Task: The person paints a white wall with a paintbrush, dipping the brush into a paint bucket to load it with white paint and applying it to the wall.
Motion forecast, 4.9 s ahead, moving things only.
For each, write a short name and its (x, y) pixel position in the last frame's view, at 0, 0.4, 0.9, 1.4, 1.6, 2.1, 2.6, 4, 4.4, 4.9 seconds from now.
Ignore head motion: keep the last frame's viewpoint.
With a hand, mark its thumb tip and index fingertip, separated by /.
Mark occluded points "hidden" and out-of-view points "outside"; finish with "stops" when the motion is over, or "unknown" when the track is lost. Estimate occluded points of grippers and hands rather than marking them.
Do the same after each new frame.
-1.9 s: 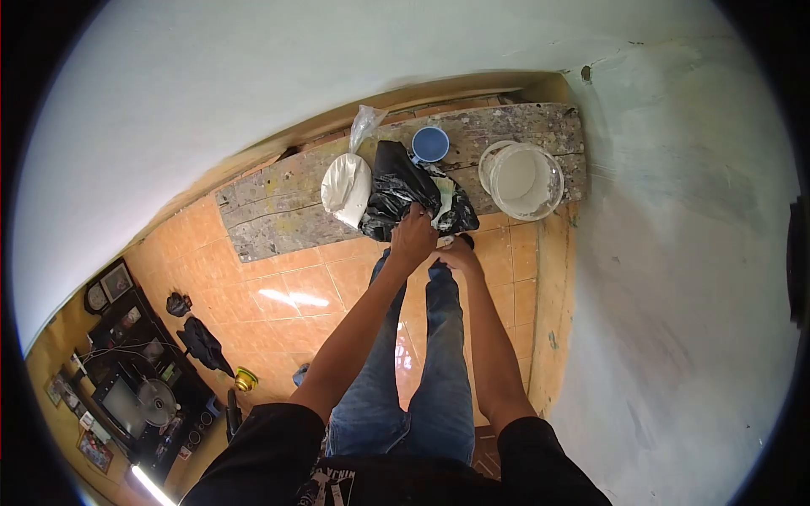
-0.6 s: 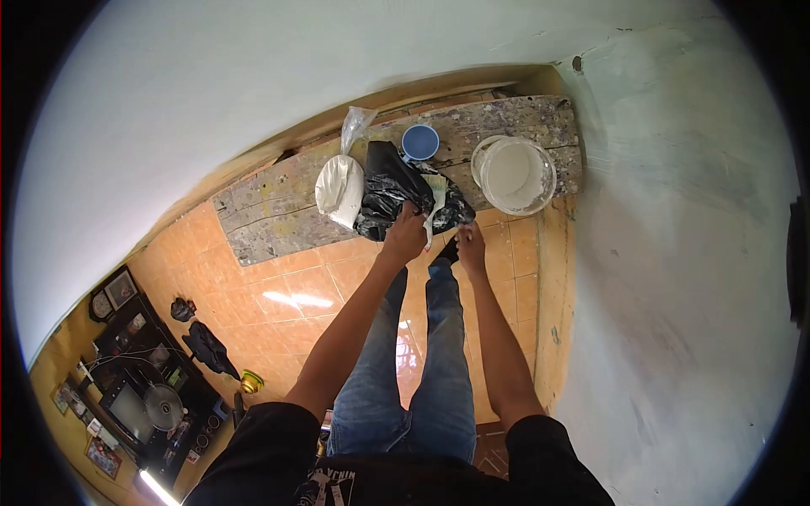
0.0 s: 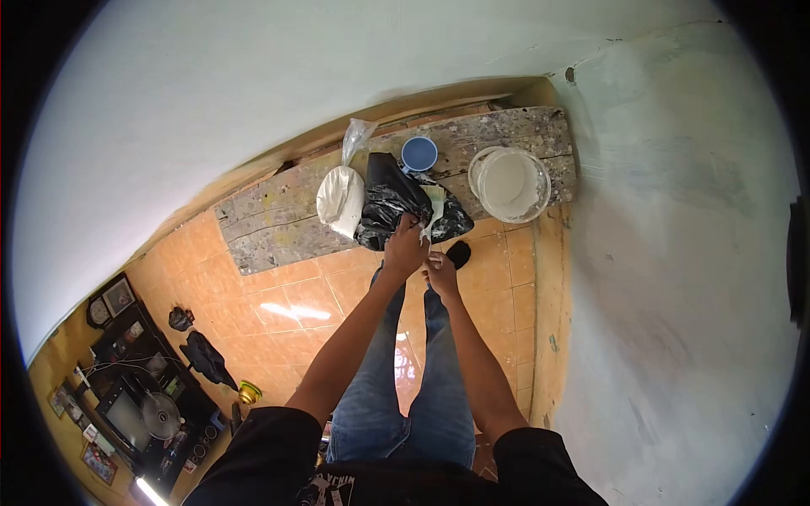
wide paintbrush with white handle: (434, 206) (434, 201) (430, 192) (430, 192) (432, 194) (456, 204) (458, 205) (470, 295) (557, 413) (581, 480)
left hand: (424, 237)/(424, 222) (420, 228)/(418, 216) (421, 227)/(419, 223) (421, 230)/(419, 224) (421, 233)/(418, 227) (418, 232)/(419, 225) (420, 231)/(422, 224) (390, 283)/(384, 279) (429, 318)/(427, 306) (568, 399)/(568, 383)
right hand: (424, 258)/(425, 259) (419, 251)/(416, 255) (422, 237)/(418, 248) (423, 243)/(416, 247) (423, 246)/(416, 249) (449, 251)/(440, 259) (451, 238)/(446, 245) (455, 308)/(443, 315) (527, 405)/(508, 402) (560, 467)/(548, 459)

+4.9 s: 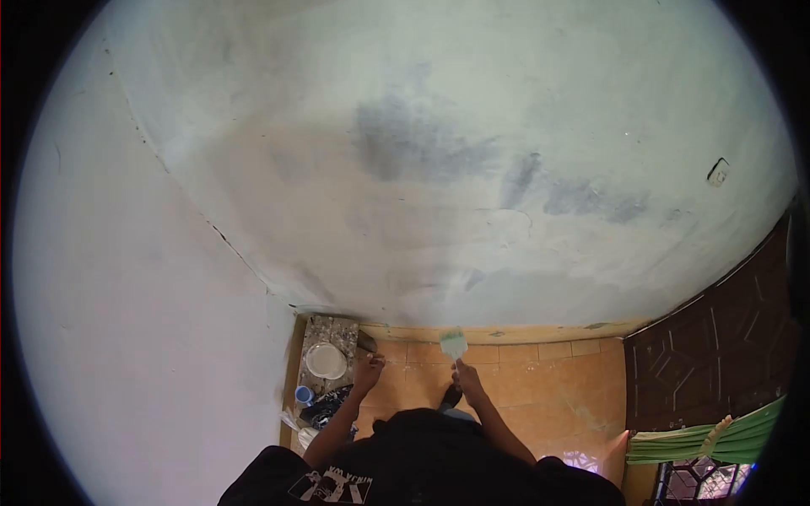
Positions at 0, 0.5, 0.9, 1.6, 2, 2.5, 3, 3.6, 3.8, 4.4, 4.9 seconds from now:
wide paintbrush with white handle: (454, 345) (529, 229) (512, 239) (521, 223) (518, 244) (537, 251) (555, 248) (579, 236) (561, 252) (568, 267) (575, 268)
left hand: (383, 361)/(381, 359) (429, 337)/(429, 335) (425, 326)/(422, 322) (446, 288)/(446, 282) (440, 309)/(441, 303) (454, 311)/(454, 305) (470, 302)/(469, 297) (509, 283)/(507, 279) (515, 278)/(514, 273) (531, 276)/(529, 272) (549, 277)/(545, 273)
right hand: (458, 359)/(451, 369) (529, 252)/(521, 266) (513, 265)/(506, 280) (519, 249)/(508, 263) (517, 268)/(505, 282) (538, 272)/(527, 289) (556, 271)/(548, 289) (582, 256)/(572, 275) (562, 269)/(555, 285) (573, 284)/(568, 301) (578, 284)/(573, 300)

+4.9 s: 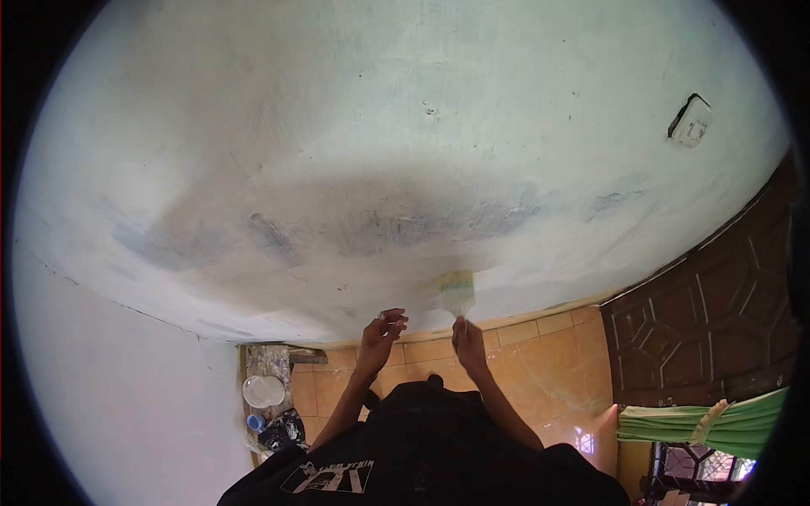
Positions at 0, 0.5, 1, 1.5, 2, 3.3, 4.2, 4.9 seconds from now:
wide paintbrush with white handle: (457, 293) (450, 300) (440, 302) (438, 302) (454, 302) (532, 261) (527, 253) (513, 296)
left hand: (400, 322)/(402, 313) (400, 329)/(401, 321) (375, 334)/(378, 324) (374, 341)/(378, 330) (382, 345)/(386, 336) (461, 329)/(460, 320) (477, 327)/(474, 318) (473, 327)/(470, 318)
right hand: (461, 316)/(458, 335) (455, 320)/(454, 341) (447, 325)/(444, 346) (442, 329)/(440, 349) (458, 322)/(451, 341) (534, 284)/(525, 304) (533, 275)/(526, 294) (520, 317)/(516, 336)

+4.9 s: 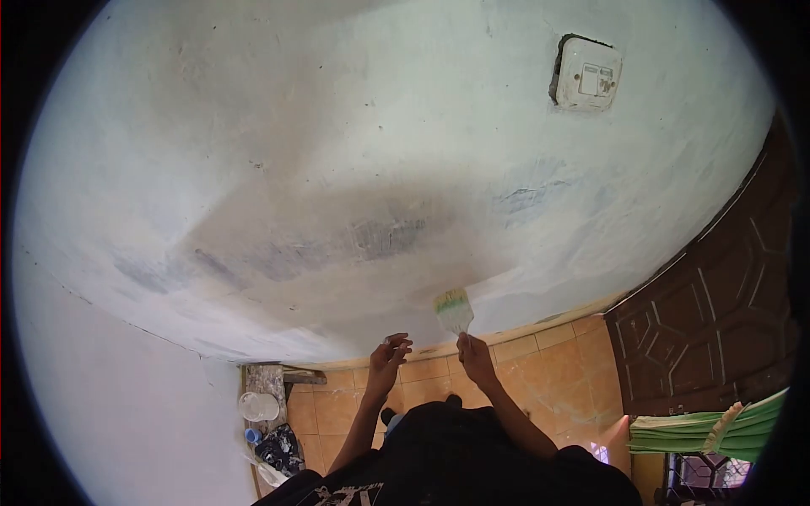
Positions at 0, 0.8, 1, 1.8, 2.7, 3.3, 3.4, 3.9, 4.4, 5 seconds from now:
wide paintbrush with white handle: (454, 311) (476, 290) (475, 327) (468, 321) (470, 316) (479, 305) (473, 289) (467, 287) (460, 293) (457, 305)
left hand: (403, 342)/(405, 334) (411, 343)/(413, 335) (412, 343)/(414, 335) (409, 345)/(411, 337) (396, 352)/(399, 344) (387, 354)/(392, 345) (388, 353)/(392, 346) (363, 373)/(368, 365) (379, 368)/(385, 360) (394, 355)/(400, 348)
right hand: (461, 332)/(462, 352) (480, 308)/(477, 326) (479, 338)/(478, 357) (474, 334)/(475, 352) (473, 330)/(472, 349) (481, 329)/(477, 349) (476, 315)/(472, 336) (469, 305)/(463, 329) (459, 311)/(456, 332) (460, 322)/(458, 345)

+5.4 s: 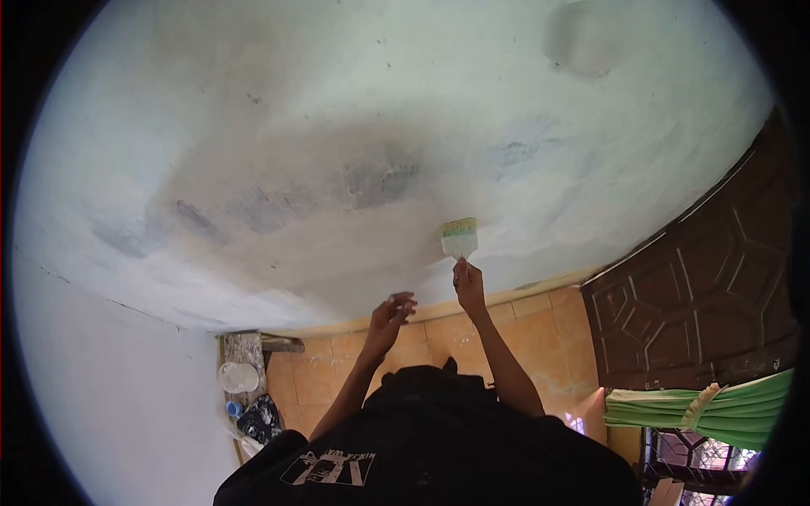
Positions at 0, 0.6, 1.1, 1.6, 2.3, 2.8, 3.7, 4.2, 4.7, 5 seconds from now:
wide paintbrush with white handle: (459, 240) (451, 271) (473, 279) (466, 269) (466, 245) (462, 254) (463, 249) (457, 253) (456, 243) (456, 253)
left hand: (409, 302)/(411, 295) (425, 301)/(426, 295) (441, 316)/(439, 308) (450, 310)/(449, 301) (433, 310)/(432, 301) (438, 304)/(438, 296) (435, 293)/(435, 286) (413, 288)/(424, 285) (408, 296)/(420, 296) (402, 300)/(410, 298)
right hand: (463, 255)/(461, 279) (457, 287)/(459, 308) (477, 289)/(477, 309) (472, 284)/(472, 304) (472, 264)/(465, 285) (463, 273)/(462, 289) (465, 266)/(464, 285) (460, 270)/(460, 290) (460, 260)/(459, 281) (460, 274)/(461, 299)

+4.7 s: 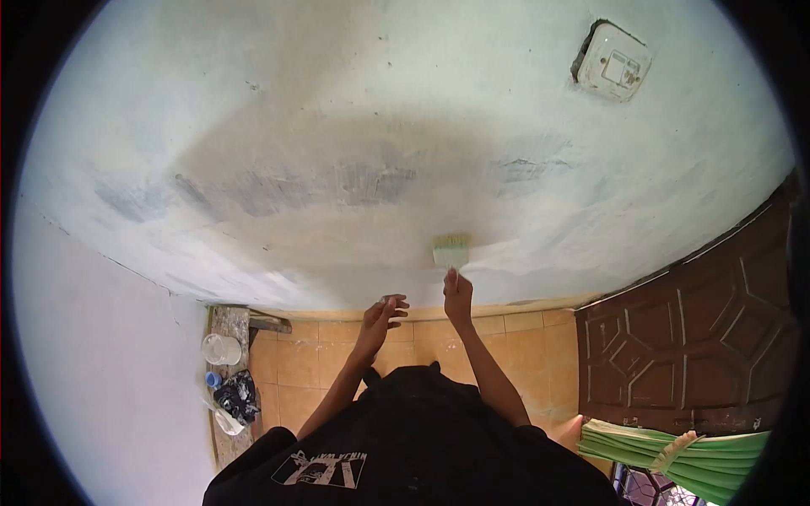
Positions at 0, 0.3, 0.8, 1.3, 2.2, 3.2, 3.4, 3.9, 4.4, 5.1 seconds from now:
wide paintbrush with white handle: (451, 252) (449, 263) (433, 269) (447, 244) (438, 254) (501, 224) (500, 252) (493, 262) (498, 257) (538, 233)
left hand: (392, 299)/(405, 300) (385, 302)/(394, 300) (373, 298)/(383, 296) (368, 301)/(377, 299) (364, 302)/(374, 300) (394, 296)/(402, 295) (414, 296)/(422, 295) (435, 290)/(441, 290) (449, 281)/(454, 280) (479, 282)/(481, 282)
right hand: (452, 270)/(449, 291) (450, 285)/(447, 309) (432, 287)/(429, 313) (443, 271)/(433, 297) (440, 275)/(433, 301) (497, 243)/(484, 266) (498, 274)/(488, 297) (497, 279)/(490, 301) (504, 275)/(498, 298) (538, 254)/(529, 278)

